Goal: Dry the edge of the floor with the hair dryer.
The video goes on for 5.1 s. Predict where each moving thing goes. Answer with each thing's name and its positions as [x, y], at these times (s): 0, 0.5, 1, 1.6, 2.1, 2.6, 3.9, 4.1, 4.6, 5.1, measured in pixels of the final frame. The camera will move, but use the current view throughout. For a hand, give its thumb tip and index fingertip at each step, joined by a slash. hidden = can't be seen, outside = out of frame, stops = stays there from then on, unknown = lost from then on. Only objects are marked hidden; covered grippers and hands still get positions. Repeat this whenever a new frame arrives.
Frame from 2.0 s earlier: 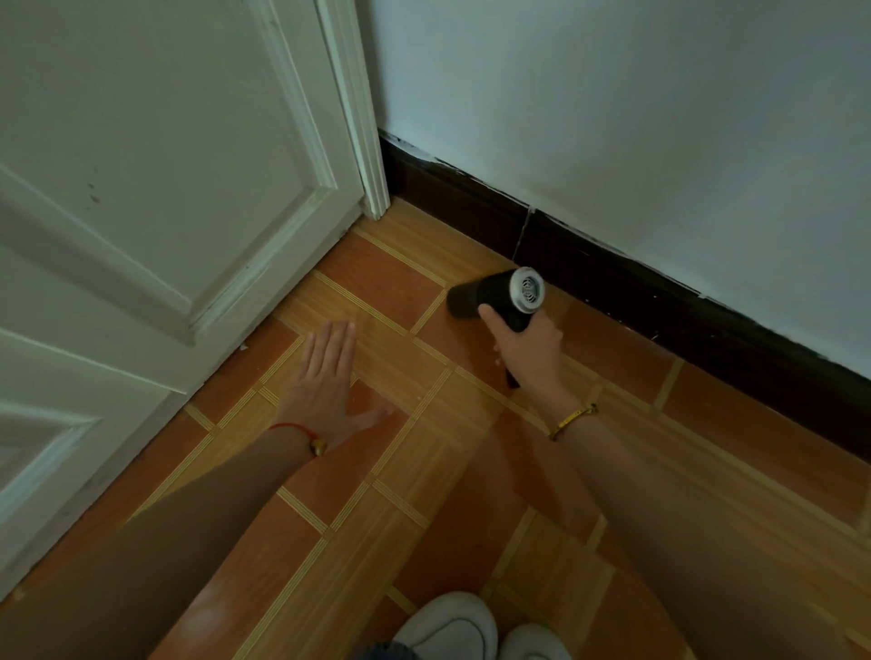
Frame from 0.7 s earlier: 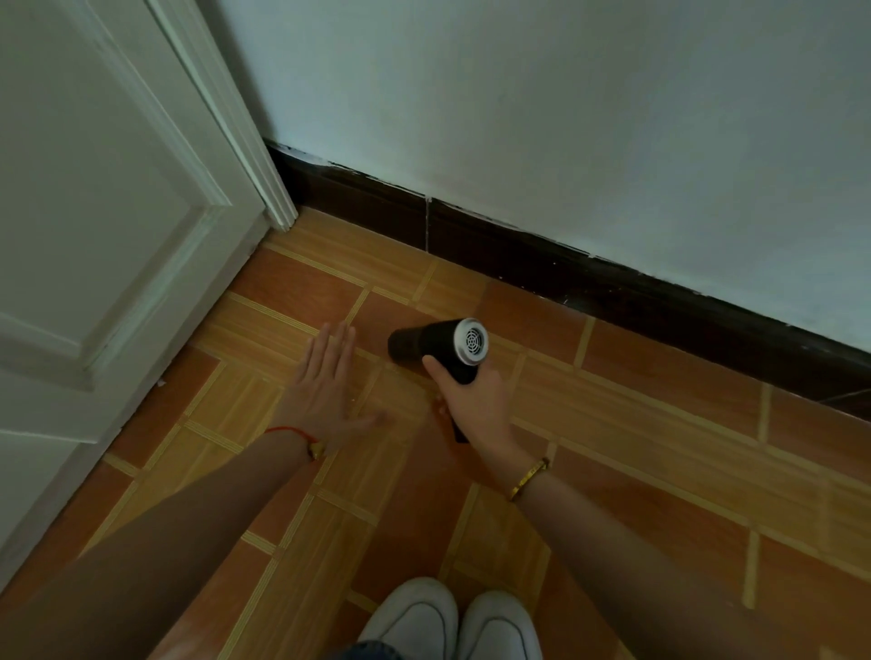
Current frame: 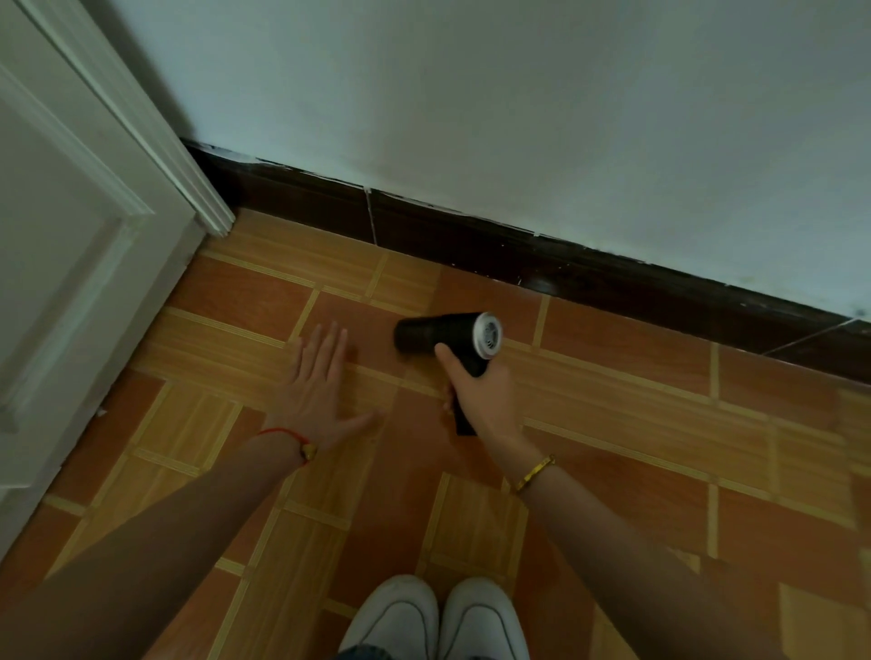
black hair dryer: [455, 339] [513, 332] [459, 374] [509, 365] [537, 374] [477, 407] [601, 408] [568, 421] [659, 426] [629, 459]
left hand: [385, 407]/[340, 327] [388, 417]/[350, 340] [388, 416]/[349, 341] [389, 416]/[349, 344] [388, 416]/[346, 344] [387, 418]/[346, 344] [397, 414]/[364, 339] [433, 403]/[404, 327] [506, 422]/[501, 342] [547, 423]/[547, 350]
right hand: [441, 351]/[451, 371] [495, 340]/[507, 357] [444, 386]/[450, 411] [493, 379]/[498, 396] [520, 387]/[524, 402] [466, 425]/[477, 432] [583, 416]/[579, 435] [552, 436]/[556, 445] [638, 431]/[635, 456] [614, 472]/[614, 495]

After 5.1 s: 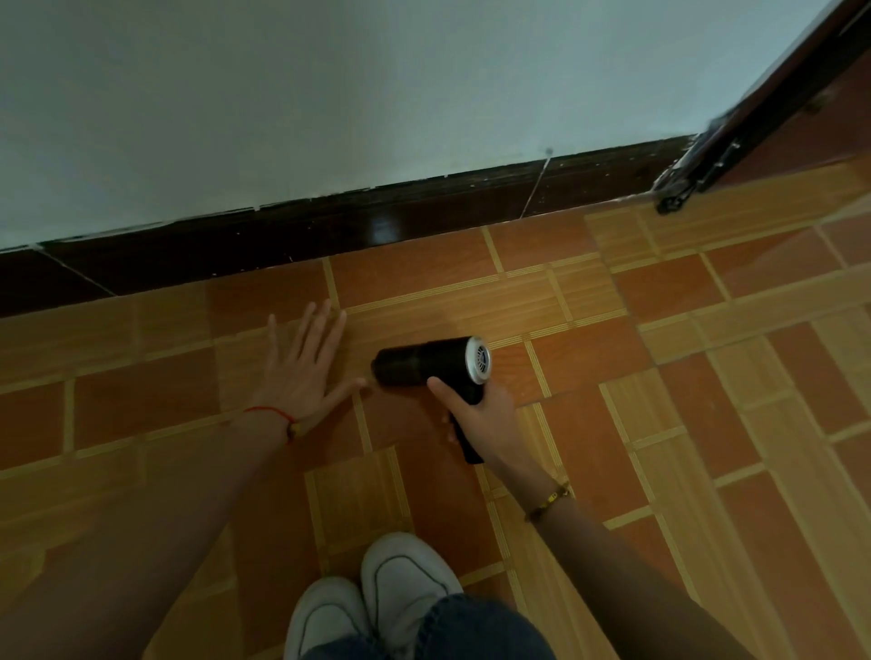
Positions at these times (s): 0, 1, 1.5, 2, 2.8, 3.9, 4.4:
black hair dryer: [441, 365] [580, 350] [628, 342] [650, 319] [695, 268] [684, 194] [643, 201]
left hand: [365, 375]/[338, 310] [452, 368]/[438, 301] [491, 355]/[480, 289] [519, 344]/[510, 282] [546, 315]/[541, 257] [531, 306]/[535, 247] [523, 300]/[522, 242]
right hand: [432, 383]/[446, 400] [562, 358]/[564, 383] [611, 343]/[612, 374] [634, 321]/[634, 348] [683, 264]/[671, 295] [669, 186]/[693, 212] [628, 197]/[656, 217]

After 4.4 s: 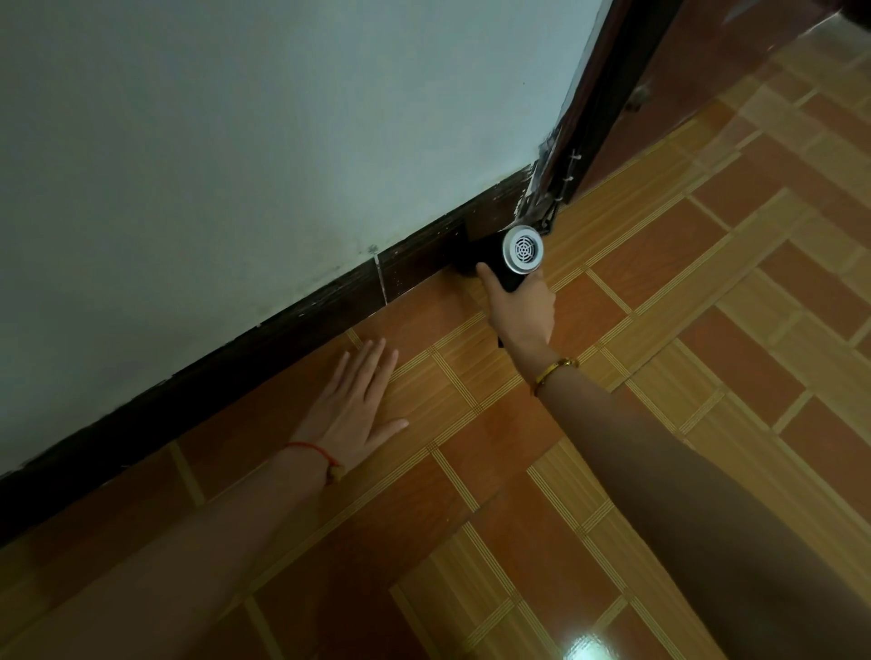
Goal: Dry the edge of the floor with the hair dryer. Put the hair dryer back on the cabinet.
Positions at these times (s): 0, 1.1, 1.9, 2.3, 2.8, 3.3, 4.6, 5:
black hair dryer: [501, 256] [427, 309] [314, 382] [264, 408] [190, 454] outside hidden hidden
left hand: [409, 416]/[389, 346] [364, 437]/[333, 366] [233, 412]/[256, 417] [177, 480]/[191, 484] [100, 525]/[119, 527] outside unknown
right hand: [481, 261]/[522, 263] [406, 321]/[428, 324] [300, 395]/[317, 396] [249, 421]/[276, 440] [168, 472]/[204, 484] outside/[10, 579] unknown

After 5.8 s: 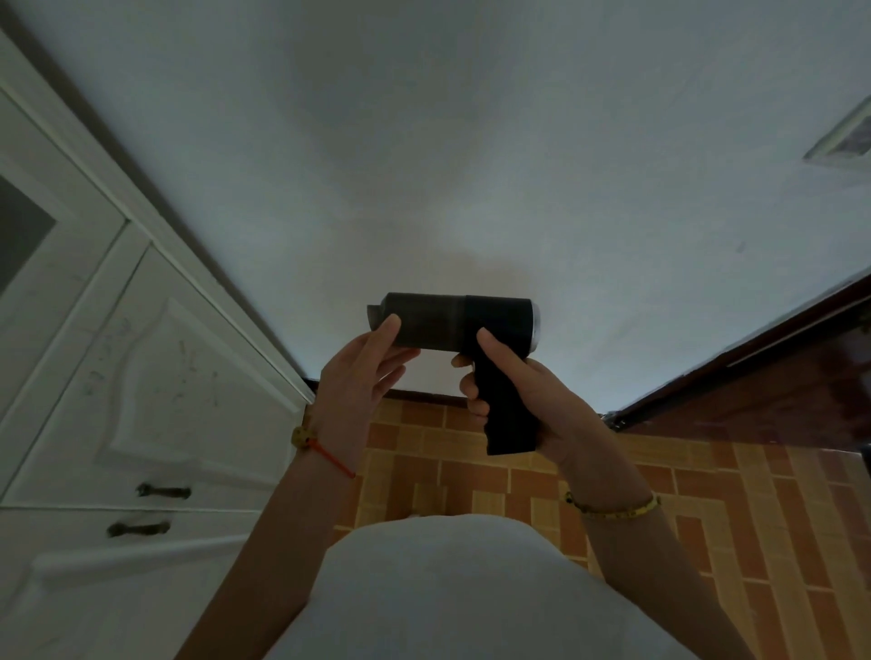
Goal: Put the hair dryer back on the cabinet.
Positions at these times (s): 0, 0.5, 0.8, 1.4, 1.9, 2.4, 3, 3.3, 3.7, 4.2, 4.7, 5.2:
black hair dryer: [471, 328] [418, 333] [378, 378] [266, 613] outside hidden hidden hidden hidden hidden hidden hidden
left hand: [395, 326]/[402, 326] [340, 348]/[347, 346] [301, 416]/[318, 410] outside outside unknown
right hand: [473, 339]/[453, 364] [437, 336]/[421, 369] [400, 379]/[391, 415] [282, 607]/[319, 641] outside unknown

